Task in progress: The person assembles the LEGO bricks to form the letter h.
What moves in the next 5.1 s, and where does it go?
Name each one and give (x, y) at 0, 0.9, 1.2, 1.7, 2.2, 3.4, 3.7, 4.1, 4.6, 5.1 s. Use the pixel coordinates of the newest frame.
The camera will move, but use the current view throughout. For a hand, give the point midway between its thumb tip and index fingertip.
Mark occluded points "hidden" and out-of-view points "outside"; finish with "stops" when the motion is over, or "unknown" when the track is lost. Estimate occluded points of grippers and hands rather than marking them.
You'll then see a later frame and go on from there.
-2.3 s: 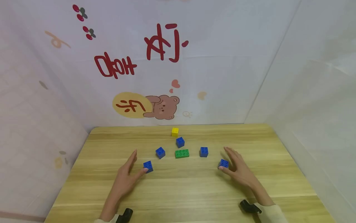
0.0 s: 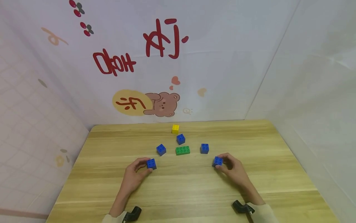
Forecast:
blue square brick: (151, 164) (156, 165) (158, 165) (159, 165) (161, 165) (171, 163) (173, 162) (175, 163) (178, 164) (180, 164)
blue square brick: (218, 162) (214, 163) (212, 163) (207, 163) (204, 163) (197, 161) (197, 161) (195, 162) (193, 162) (192, 159)
left hand: (150, 166) (155, 166) (157, 167) (158, 167) (161, 167) (170, 164) (172, 164) (175, 165) (178, 166) (180, 165)
right hand: (218, 164) (213, 165) (211, 165) (207, 165) (203, 165) (197, 163) (196, 163) (195, 164) (192, 165) (191, 161)

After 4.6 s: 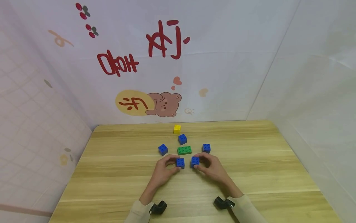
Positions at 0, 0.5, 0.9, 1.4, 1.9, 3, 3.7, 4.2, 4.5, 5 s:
blue square brick: (180, 163) (182, 163) (185, 161) (185, 162) (187, 164) (187, 165) (187, 166) (187, 166) (188, 165) (189, 162)
blue square brick: (195, 161) (194, 158) (193, 155) (190, 156) (188, 157) (188, 158) (187, 159) (187, 158) (188, 156) (190, 155)
left hand: (180, 165) (182, 164) (185, 162) (185, 163) (186, 163) (186, 163) (185, 163) (185, 163) (185, 162) (179, 158)
right hand: (194, 164) (193, 160) (192, 157) (189, 157) (187, 158) (186, 159) (186, 160) (186, 159) (188, 158) (192, 154)

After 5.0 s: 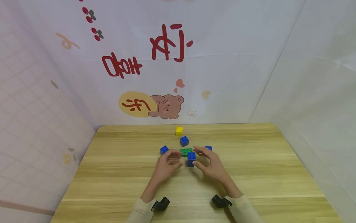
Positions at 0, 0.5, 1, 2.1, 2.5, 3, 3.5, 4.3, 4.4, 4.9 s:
blue square brick: (164, 149) (164, 149) (164, 149) (166, 151) (166, 152) (166, 155) (167, 158) (168, 160) (169, 161) (171, 163)
blue square brick: (209, 148) (209, 148) (209, 148) (208, 150) (208, 151) (207, 154) (206, 154) (206, 158) (205, 159) (205, 161)
left hand: (181, 159) (170, 154) (162, 152) (165, 152) (166, 154) (166, 157) (167, 159) (168, 162) (168, 163) (170, 165)
right hand: (193, 156) (201, 154) (206, 150) (208, 151) (207, 152) (207, 154) (207, 156) (206, 159) (205, 160) (205, 163)

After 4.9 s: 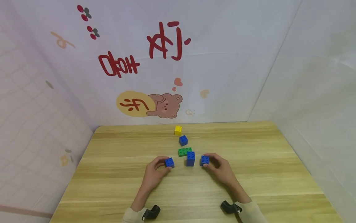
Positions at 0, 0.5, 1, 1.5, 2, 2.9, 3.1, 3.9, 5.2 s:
blue square brick: (170, 163) (170, 163) (171, 164) (173, 166) (176, 167) (180, 169) (181, 169) (186, 171) (188, 176)
blue square brick: (205, 160) (204, 162) (203, 163) (203, 165) (202, 166) (198, 168) (197, 167) (193, 168) (189, 169)
left hand: (169, 165) (170, 165) (171, 166) (173, 169) (176, 169) (180, 171) (181, 171) (186, 174) (188, 175)
right hand: (204, 162) (203, 164) (203, 165) (202, 167) (201, 168) (198, 170) (197, 169) (193, 169) (188, 170)

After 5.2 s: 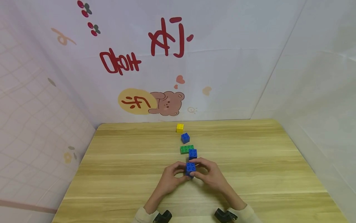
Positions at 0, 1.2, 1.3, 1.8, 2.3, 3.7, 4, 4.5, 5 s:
blue square brick: (189, 175) (189, 175) (189, 175) (189, 176) (189, 176) (190, 176) (190, 175) (187, 172) (184, 170)
blue square brick: (191, 168) (190, 168) (190, 168) (190, 168) (190, 169) (190, 169) (191, 168) (187, 166) (184, 164)
left hand: (189, 173) (189, 174) (189, 174) (189, 174) (190, 174) (190, 173) (190, 173) (186, 171) (183, 169)
right hand: (190, 169) (190, 169) (190, 169) (189, 170) (190, 170) (191, 170) (193, 169) (201, 163) (206, 156)

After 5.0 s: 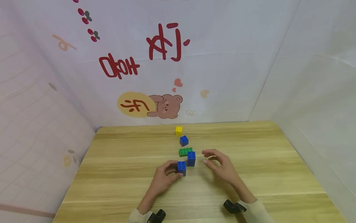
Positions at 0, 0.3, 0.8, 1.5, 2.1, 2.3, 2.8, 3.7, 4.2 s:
blue square brick: (182, 172) (181, 170) (180, 165) (181, 160) (180, 160) (180, 160) (181, 162) stops
blue square brick: (182, 166) (180, 164) (180, 159) stops
green rectangular brick: (186, 151) (186, 151) (186, 151) (186, 151) (186, 151) (187, 151) (188, 150) (192, 146) (191, 146)
left hand: (181, 171) (180, 169) (179, 163) (180, 158) (179, 158) (180, 158) (180, 159) stops
right hand: (204, 158) (204, 155) (202, 151) (196, 149) (191, 150) (190, 151) (192, 151) (195, 148) (195, 148)

